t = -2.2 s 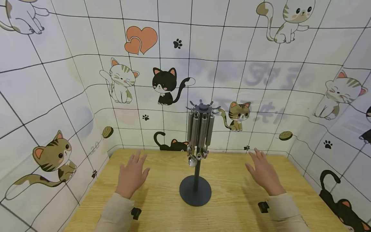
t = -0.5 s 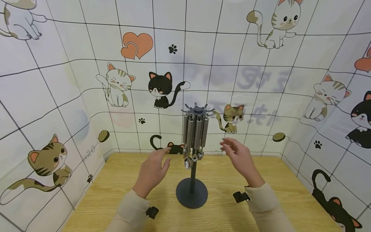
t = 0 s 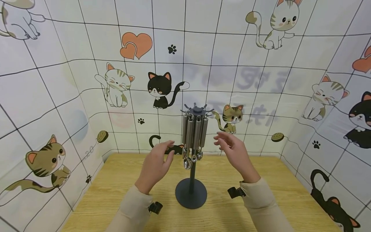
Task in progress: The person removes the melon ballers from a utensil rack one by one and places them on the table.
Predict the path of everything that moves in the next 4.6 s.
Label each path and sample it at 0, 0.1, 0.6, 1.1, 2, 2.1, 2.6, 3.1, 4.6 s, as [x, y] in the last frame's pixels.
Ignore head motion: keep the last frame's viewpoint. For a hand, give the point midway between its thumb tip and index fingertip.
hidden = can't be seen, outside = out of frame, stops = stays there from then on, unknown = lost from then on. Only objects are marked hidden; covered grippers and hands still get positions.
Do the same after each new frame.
small steel melon baller: [184, 135] [184, 135] [184, 135] [184, 135] [185, 134] [185, 134] [182, 134] [181, 133] [148, 149]
left hand: [177, 147] [177, 144] [184, 137] [186, 136] [187, 133] [187, 133] [185, 132] [183, 130] [151, 143]
right hand: [219, 136] [219, 134] [215, 124] [214, 109] [208, 110] stops

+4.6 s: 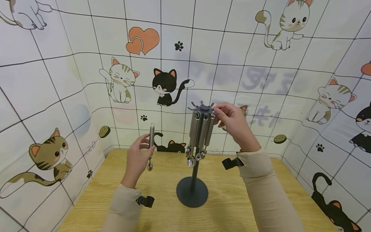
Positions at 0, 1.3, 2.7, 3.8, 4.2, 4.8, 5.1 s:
small steel melon baller: [151, 147] [130, 163] [123, 169] [120, 169] [120, 169] [121, 173] [121, 173]
left hand: [155, 140] [133, 155] [124, 167] [121, 167] [122, 164] [158, 147] [180, 142]

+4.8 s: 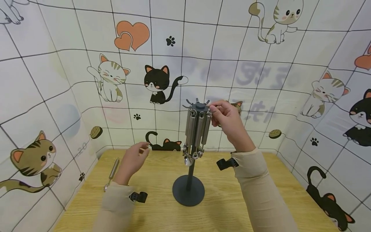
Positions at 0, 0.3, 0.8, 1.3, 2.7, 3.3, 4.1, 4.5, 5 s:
large oval steel melon baller: [191, 138] [191, 138] [191, 138] [192, 138] [178, 143] [150, 150] [128, 168] [126, 173] [122, 176]
left hand: [152, 147] [174, 141] [193, 136] [195, 132] [180, 135] [153, 141] [130, 156] [128, 162] [125, 165]

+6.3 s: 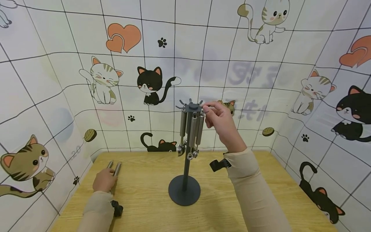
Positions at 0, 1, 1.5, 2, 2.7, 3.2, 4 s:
left hand: [116, 174] [114, 184] [133, 162] [183, 143] [197, 129] stops

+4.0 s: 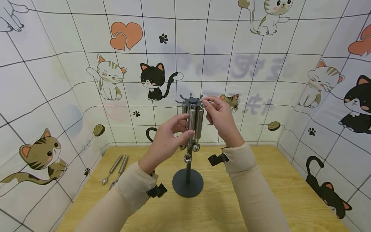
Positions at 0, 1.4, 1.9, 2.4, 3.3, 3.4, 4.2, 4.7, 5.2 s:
fluted steel melon baller: [191, 133] [154, 150] [145, 157] [140, 164] [138, 171] [139, 171] [135, 172] stops
left hand: [195, 123] [156, 139] [148, 146] [144, 154] [141, 162] [142, 163] [138, 165] [137, 165] [144, 153]

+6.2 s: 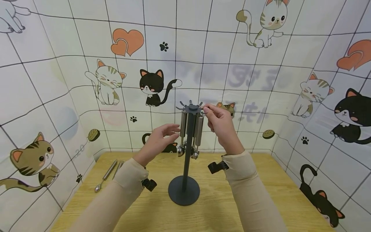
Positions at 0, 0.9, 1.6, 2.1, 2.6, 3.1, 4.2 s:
large round steel melon baller: [183, 133] [182, 133] [178, 129] [170, 134] [159, 142] [149, 152] [142, 168]
left hand: [182, 131] [186, 124] [183, 120] [175, 126] [164, 133] [155, 141] [149, 157]

